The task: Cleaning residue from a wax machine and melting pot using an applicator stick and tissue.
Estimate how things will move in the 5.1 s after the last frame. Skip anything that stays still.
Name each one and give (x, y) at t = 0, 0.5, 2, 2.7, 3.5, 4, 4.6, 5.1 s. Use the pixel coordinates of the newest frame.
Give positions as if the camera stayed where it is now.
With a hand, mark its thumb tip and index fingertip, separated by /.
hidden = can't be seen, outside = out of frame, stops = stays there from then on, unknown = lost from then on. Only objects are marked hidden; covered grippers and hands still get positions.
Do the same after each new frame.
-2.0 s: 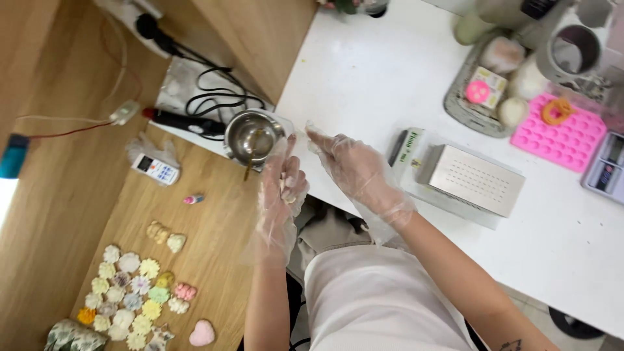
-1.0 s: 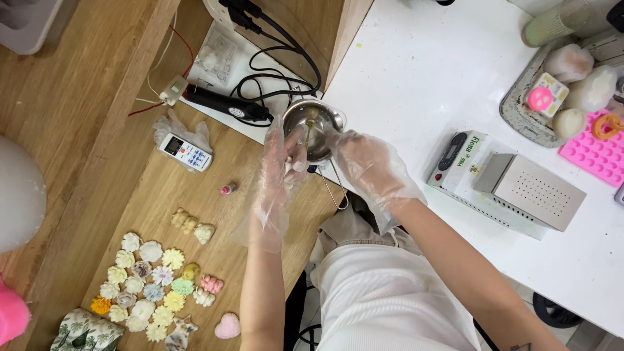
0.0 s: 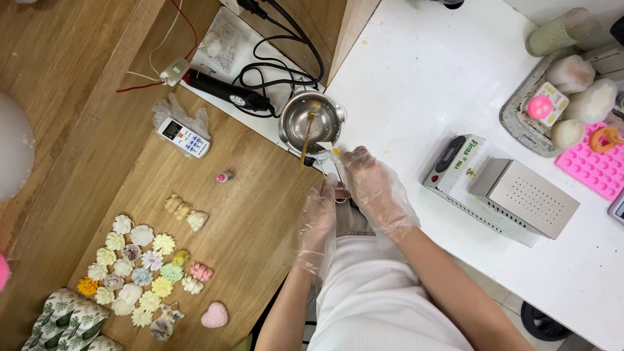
small applicator stick with yellow handle and white tip: (334, 150) (343, 153) (365, 170) (523, 263) (536, 250) (524, 240) (525, 243) (530, 265)
left hand: (333, 177)/(342, 190) (333, 177)/(338, 182) (338, 179)/(344, 185) (358, 213)/(341, 199) (529, 268)/(494, 260) (530, 274)/(500, 263) (533, 274)/(497, 262) (490, 252)/(461, 244)
right hand: (350, 168)/(345, 151) (351, 160)/(357, 158) (373, 180)/(377, 180) (523, 274)/(524, 273) (540, 263)/(534, 263) (531, 255)/(525, 256) (534, 251)/(520, 250) (534, 278)/(522, 277)

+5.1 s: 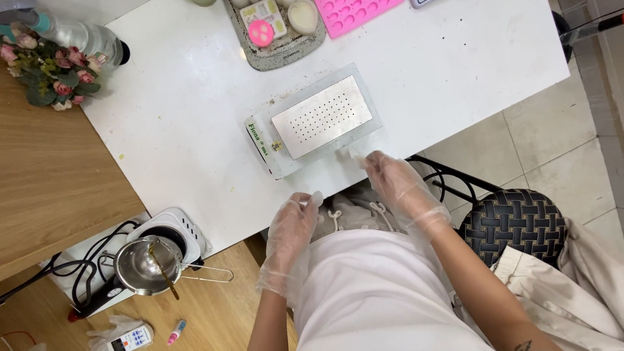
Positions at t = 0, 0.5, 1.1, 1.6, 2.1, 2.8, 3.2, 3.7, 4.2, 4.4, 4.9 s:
small applicator stick with yellow handle and white tip: (359, 159) (330, 148) (313, 146) (314, 145) (314, 143) (317, 146) (316, 146) (316, 146) (324, 147) (326, 147) (330, 144)
left hand: (318, 195)/(311, 202) (298, 177)/(294, 175) (319, 179)/(290, 151) (323, 176)/(291, 151) (324, 174)/(292, 150) (327, 172)/(294, 148) (326, 174)/(293, 149) (328, 174)/(296, 150) stops
right hand: (367, 168)/(369, 170) (330, 154)/(329, 146) (315, 146)/(325, 149) (312, 145)/(329, 154) (313, 145)/(330, 151) (315, 147)/(328, 149) (316, 148)/(327, 149) (315, 149)/(328, 151) (323, 151)/(341, 154) (325, 151)/(344, 153) (335, 147)/(341, 142)

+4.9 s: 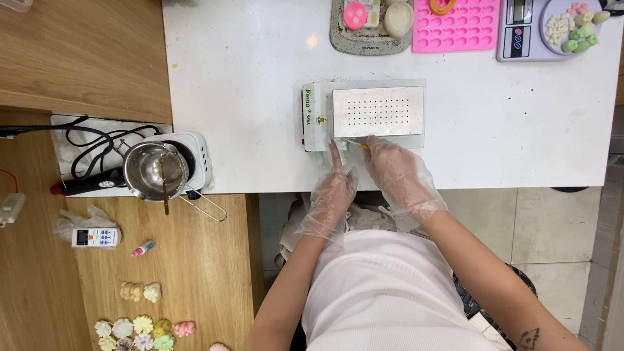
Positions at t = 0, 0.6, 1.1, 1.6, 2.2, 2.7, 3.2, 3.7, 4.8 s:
small applicator stick with yellow handle and white tip: (362, 145) (358, 140) (352, 140) (367, 139) (357, 139) (359, 141) (367, 152) (359, 153) (284, 159)
left hand: (352, 176)/(324, 141) (353, 174)/(325, 141) (352, 173)/(325, 140) (352, 172)/(328, 139) (352, 173)/(327, 139) (352, 174)/(329, 140) (351, 176)/(329, 141) (356, 176)/(329, 140) (302, 178)/(271, 146)
right hand: (365, 149)/(372, 147) (364, 151)/(369, 147) (365, 152)/(365, 150) (373, 149)/(378, 149) (370, 153)/(368, 152) (358, 149)/(364, 148) (360, 157)/(370, 164) (355, 157)/(362, 166) (286, 165)/(295, 173)

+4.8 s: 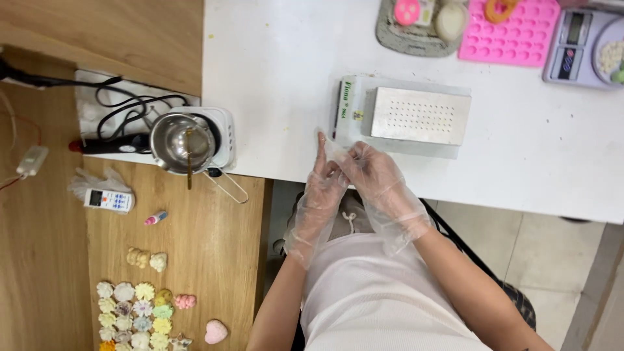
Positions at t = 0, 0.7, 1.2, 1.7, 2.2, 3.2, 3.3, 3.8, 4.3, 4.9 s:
small applicator stick with yellow handle and white tip: (339, 150) (142, 149) (149, 143) (155, 144) (156, 146) (168, 154) (194, 159) (416, 148) (413, 136) (409, 138)
left hand: (347, 173)/(320, 134) (141, 159)/(143, 159) (135, 158)/(139, 162) (143, 159)/(143, 160) (147, 162)/(167, 160) (146, 159)/(164, 140) (162, 153)/(180, 133) (357, 178)/(370, 176) (380, 144)/(388, 145) (384, 144)/(380, 154)
right hand: (341, 157)/(346, 166) (157, 154)/(158, 143) (170, 155)/(157, 139) (159, 156)/(176, 155) (157, 152)/(171, 149) (174, 155)/(188, 153) (198, 158)/(213, 157) (417, 158)/(423, 151) (430, 154)/(424, 137) (424, 154)/(416, 142)

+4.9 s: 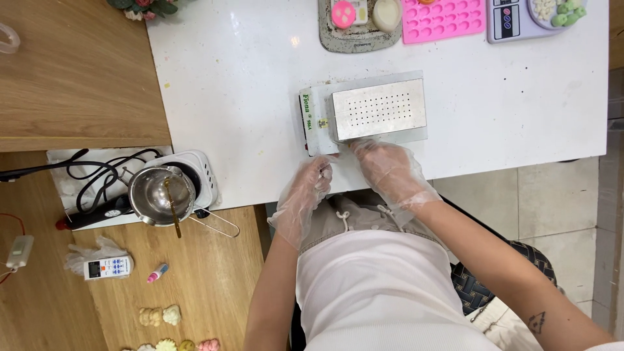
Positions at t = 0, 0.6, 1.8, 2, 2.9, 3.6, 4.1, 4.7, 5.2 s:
small applicator stick with yellow handle and white tip: (349, 145) (351, 147) (351, 146) (356, 146) (352, 145) (359, 154) (350, 158) (338, 161) (185, 205)
left hand: (330, 158)/(329, 168) (329, 161)/(329, 169) (330, 162)/(337, 165) (330, 162)/(337, 165) (331, 166)/(335, 161) (333, 168)/(322, 139) (334, 170)/(325, 139) (326, 174)/(319, 142) (173, 225)/(169, 207)
right hand: (367, 156)/(357, 147) (370, 161)/(359, 151) (370, 162)/(362, 151) (376, 159)/(363, 146) (369, 160)/(359, 145) (364, 159)/(367, 158) (353, 163)/(356, 160) (335, 166)/(340, 168) (192, 210)/(204, 205)

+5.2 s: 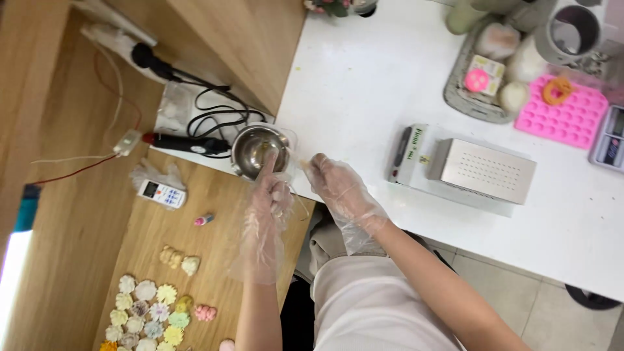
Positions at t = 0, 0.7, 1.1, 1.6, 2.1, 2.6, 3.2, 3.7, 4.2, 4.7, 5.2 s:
small applicator stick with yellow handle and white tip: (303, 163) (257, 155) (260, 149) (268, 155) (452, 204) (599, 195) (567, 170) (552, 152) (516, 141) (500, 159) (487, 165)
left hand: (278, 174)/(278, 157) (236, 162)/(239, 162) (230, 158)/(236, 154) (249, 150)/(252, 141) (357, 238)/(362, 190) outside (443, 243)/(422, 262) (440, 221)/(419, 225) (447, 152)/(438, 142) (484, 176)/(462, 154) (484, 176)/(462, 157)
right hand: (308, 170)/(316, 171) (268, 167)/(268, 156) (273, 169)/(269, 152) (277, 164)/(286, 162) (451, 216)/(457, 212) (607, 205)/(594, 203) (575, 171)/(579, 175) (563, 154)/(565, 161) (526, 146)/(519, 143) (516, 158)/(514, 154) (505, 170)/(496, 162)

